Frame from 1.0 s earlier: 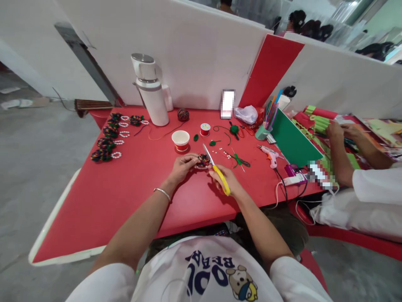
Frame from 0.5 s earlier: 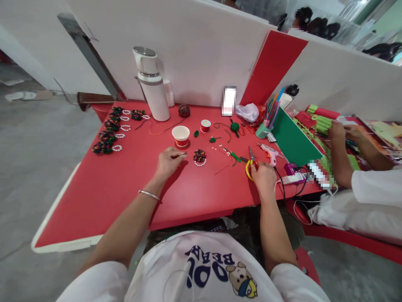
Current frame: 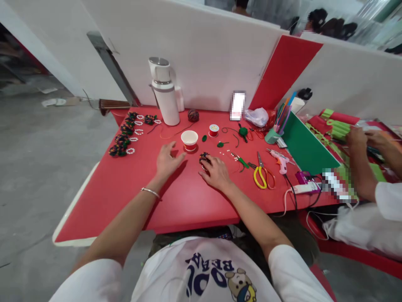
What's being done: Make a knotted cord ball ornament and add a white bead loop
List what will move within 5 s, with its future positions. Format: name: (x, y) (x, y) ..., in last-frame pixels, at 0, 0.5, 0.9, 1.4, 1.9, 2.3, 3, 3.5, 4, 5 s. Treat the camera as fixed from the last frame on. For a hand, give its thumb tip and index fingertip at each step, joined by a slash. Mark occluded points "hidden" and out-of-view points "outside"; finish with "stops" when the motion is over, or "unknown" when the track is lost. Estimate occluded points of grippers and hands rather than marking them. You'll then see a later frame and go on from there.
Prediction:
dark multicolored knotted cord ball with white bead loop: (205, 159) (201, 149) (200, 149) (203, 149) (203, 154) (203, 157) (201, 163) (200, 163) (198, 161) (197, 164)
large white spool of red cord: (190, 140) (190, 128) stops
short dark cord offcut: (181, 156) (172, 153) stops
left hand: (184, 153)/(177, 144) (198, 134)/(188, 129) (190, 142)/(189, 137) (199, 159)/(205, 154) (200, 158)/(201, 158) (205, 161)/(207, 158) (201, 162)/(203, 157) (200, 162)/(203, 156) (199, 161)/(203, 152) (198, 163)/(200, 160)
right hand: (200, 170)/(200, 160) (199, 156)/(196, 151) (199, 155)/(199, 149) (202, 158)/(203, 159) (212, 146)/(209, 147) (211, 150)/(207, 145) (214, 147)/(212, 143) (216, 148)/(214, 143) (211, 150)/(208, 148) (209, 149)/(210, 152)

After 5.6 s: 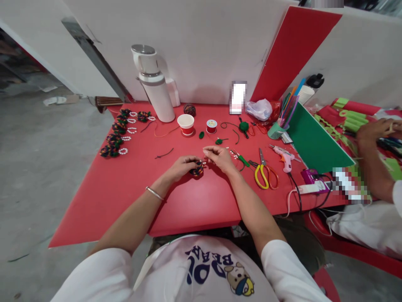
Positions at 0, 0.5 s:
dark multicolored knotted cord ball with white bead loop: (197, 168) (189, 163)
left hand: (199, 166)/(203, 162) (192, 160)/(195, 156)
right hand: (203, 151)/(203, 150) (201, 163)/(196, 151)

